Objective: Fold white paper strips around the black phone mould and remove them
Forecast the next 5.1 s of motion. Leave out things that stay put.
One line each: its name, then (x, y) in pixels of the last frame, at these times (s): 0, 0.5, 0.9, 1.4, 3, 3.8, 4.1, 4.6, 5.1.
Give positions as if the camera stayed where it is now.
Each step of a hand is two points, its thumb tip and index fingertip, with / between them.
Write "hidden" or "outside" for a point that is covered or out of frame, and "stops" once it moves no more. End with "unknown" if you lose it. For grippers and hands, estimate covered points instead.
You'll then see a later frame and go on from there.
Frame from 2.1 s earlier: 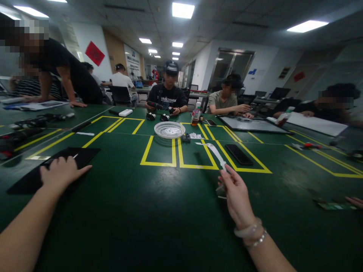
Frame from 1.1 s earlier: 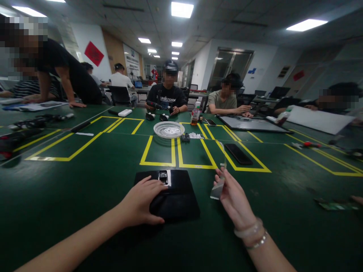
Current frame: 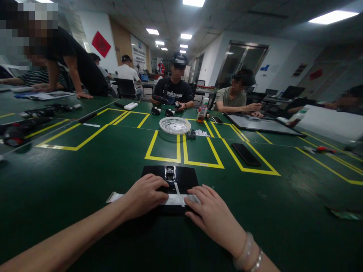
black glossy rectangular plate: (169, 190) (169, 192) (141, 163) (77, 153) (73, 158) (74, 157) (98, 157) (139, 158) (170, 190)
white paper strip: (162, 199) (161, 199) (134, 172) (87, 153) (157, 184) (231, 167) (236, 168) (234, 170) (226, 165)
left hand: (163, 198)/(168, 198) (167, 216)/(174, 183) (143, 177)/(145, 159) (98, 153)/(84, 147) (149, 186)/(159, 178) (115, 157)/(103, 149) unknown
right hand: (189, 211)/(183, 201) (191, 203)/(186, 193) (200, 194)/(194, 184) (199, 194)/(193, 185) (191, 205)/(184, 196) (233, 169)/(232, 165) (236, 169)/(232, 168) (236, 169)/(234, 165) (226, 170)/(226, 163)

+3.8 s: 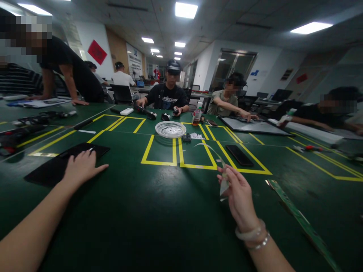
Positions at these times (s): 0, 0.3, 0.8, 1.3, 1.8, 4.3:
black glossy rectangular plate: (69, 164) (93, 163) (135, 162) (164, 191) (159, 190) (57, 165)
white paper strip: (223, 168) (228, 169) (227, 170) (218, 166) (157, 198) hidden
right hand: (225, 169)/(224, 166) (229, 169)/(224, 168) (228, 170)/(226, 166) (219, 171)/(219, 163) (189, 205)/(175, 198) (199, 188)/(196, 175)

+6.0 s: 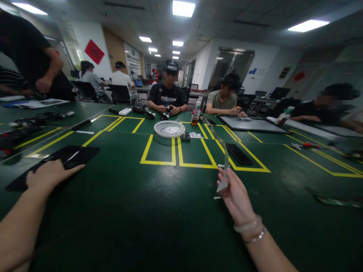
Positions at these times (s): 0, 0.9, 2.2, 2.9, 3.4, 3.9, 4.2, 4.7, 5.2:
black glossy rectangular plate: hidden (163, 192) (161, 191) (71, 158) (47, 169) stops
white paper strip: (226, 166) (224, 170) (157, 198) (76, 161) (65, 165) (69, 164) (115, 156) (159, 192) (208, 161)
right hand: (226, 168)/(225, 167) (226, 170)/(223, 166) (188, 201)/(180, 185) (197, 189)/(191, 176) (202, 183)/(199, 171) (201, 184)/(197, 172) (197, 189)/(192, 177) (185, 206)/(179, 198) (211, 172)/(212, 166)

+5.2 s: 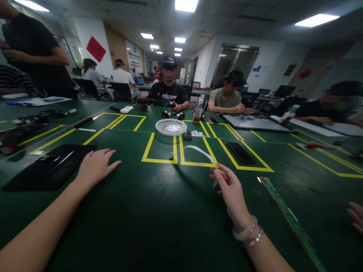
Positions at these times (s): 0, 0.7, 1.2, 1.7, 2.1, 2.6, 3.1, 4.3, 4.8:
black glossy rectangular plate: (52, 166) (52, 167) (154, 175) (166, 188) (165, 187) (165, 188) (165, 188) (48, 167) (48, 167)
white paper strip: (210, 159) (225, 175) (224, 174) (220, 165) (158, 181) (159, 195) (159, 195) (67, 162) (68, 164)
left hand: (119, 161)/(114, 152) (84, 158)/(60, 160) (149, 192)/(153, 169) (163, 211)/(169, 183) (162, 209)/(169, 207) (161, 209)/(165, 200) (166, 211)/(170, 181) (82, 161)/(62, 168) (79, 162)/(67, 167)
right hand: (214, 171)/(215, 165) (228, 169)/(224, 168) (227, 169)/(225, 167) (221, 169)/(219, 164) (190, 196)/(181, 190) (184, 206)/(175, 198) (183, 208)/(175, 197) (201, 187)/(195, 180) (202, 187)/(195, 181)

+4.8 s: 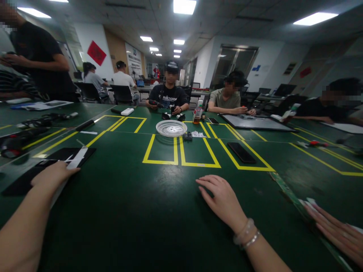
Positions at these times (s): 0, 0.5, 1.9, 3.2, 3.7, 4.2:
black glossy rectangular plate: (51, 170) (51, 170) (57, 169) (168, 192) stops
white paper strip: (71, 166) (132, 164) (227, 174) (206, 150) (161, 196) (161, 196)
left hand: (82, 164)/(69, 170) (129, 168)/(134, 160) (89, 162)/(75, 166) (165, 205)/(169, 186) (162, 200)/(169, 194) (166, 216)/(171, 182)
right hand: (203, 188)/(196, 182) (195, 197)/(186, 189) (229, 170)/(226, 168) (205, 181)/(203, 170) (189, 208)/(177, 200) (191, 200)/(182, 188)

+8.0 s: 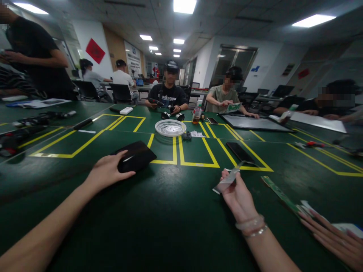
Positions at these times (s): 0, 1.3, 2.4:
black glossy rectangular plate: (126, 160) (163, 195) (116, 156)
white paper strip: (230, 178) (160, 203) (111, 163)
left hand: (133, 171)/(127, 151) (164, 208)/(166, 205) (125, 165)/(117, 152)
right hand: (234, 171)/(231, 170) (188, 208)/(177, 204) (196, 193)/(188, 185)

